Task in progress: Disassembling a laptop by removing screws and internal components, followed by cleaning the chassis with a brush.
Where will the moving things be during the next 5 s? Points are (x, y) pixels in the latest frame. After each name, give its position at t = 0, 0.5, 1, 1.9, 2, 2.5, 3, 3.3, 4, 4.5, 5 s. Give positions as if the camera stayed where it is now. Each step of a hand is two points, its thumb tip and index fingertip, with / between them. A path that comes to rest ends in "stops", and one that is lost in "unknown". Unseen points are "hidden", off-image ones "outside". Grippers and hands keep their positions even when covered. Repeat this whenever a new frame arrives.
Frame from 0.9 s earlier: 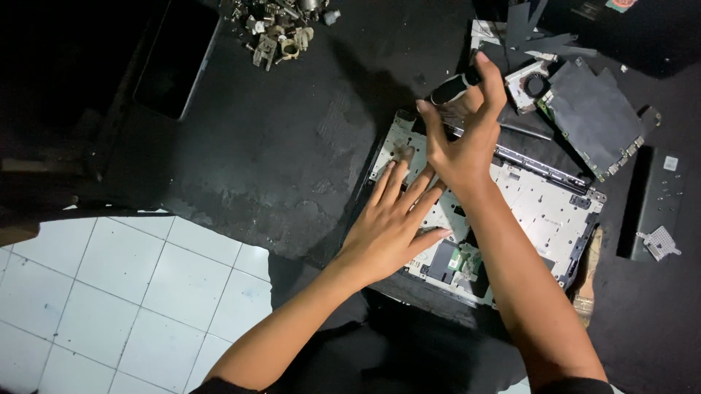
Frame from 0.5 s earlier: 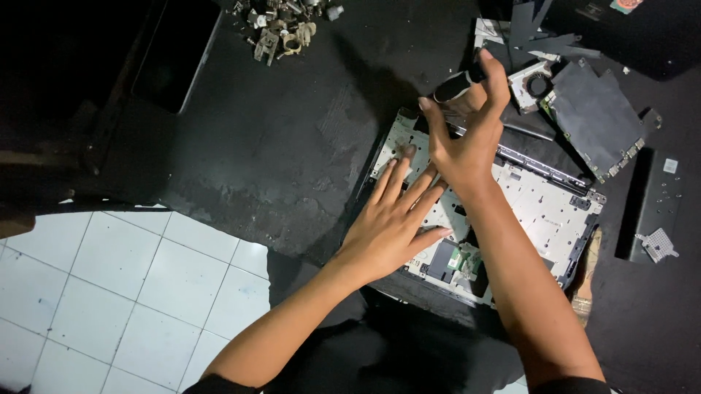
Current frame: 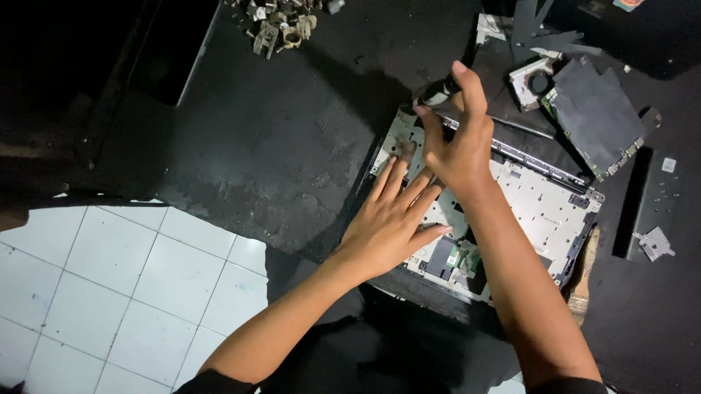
black and silver screwdriver: (439, 92) (448, 88) (442, 93) (449, 86) (455, 84) (455, 82) (455, 82) (464, 81) (528, 82) outside outside
tiny metal screw: hidden hidden hidden hidden hidden hidden hidden hidden hidden (567, 309) (680, 316)
left hand: (449, 230)/(443, 181) (450, 231)/(444, 179) (449, 229)/(443, 179) (449, 230)/(445, 176) (449, 229)/(445, 177) (449, 229)/(444, 180) (450, 229)/(445, 178) (449, 228)/(449, 174) (451, 232)/(455, 194) (556, 323)/(560, 308) (692, 320)/(676, 308)
right hand: (422, 102)/(459, 66) (419, 98)/(475, 63) (420, 100)/(471, 65) (415, 94)/(479, 61) (421, 92)/(483, 54) (428, 96)/(483, 54) (423, 93)/(487, 50) (433, 85)/(501, 47) (487, 83)/(579, 44) (676, 300)/outside outside

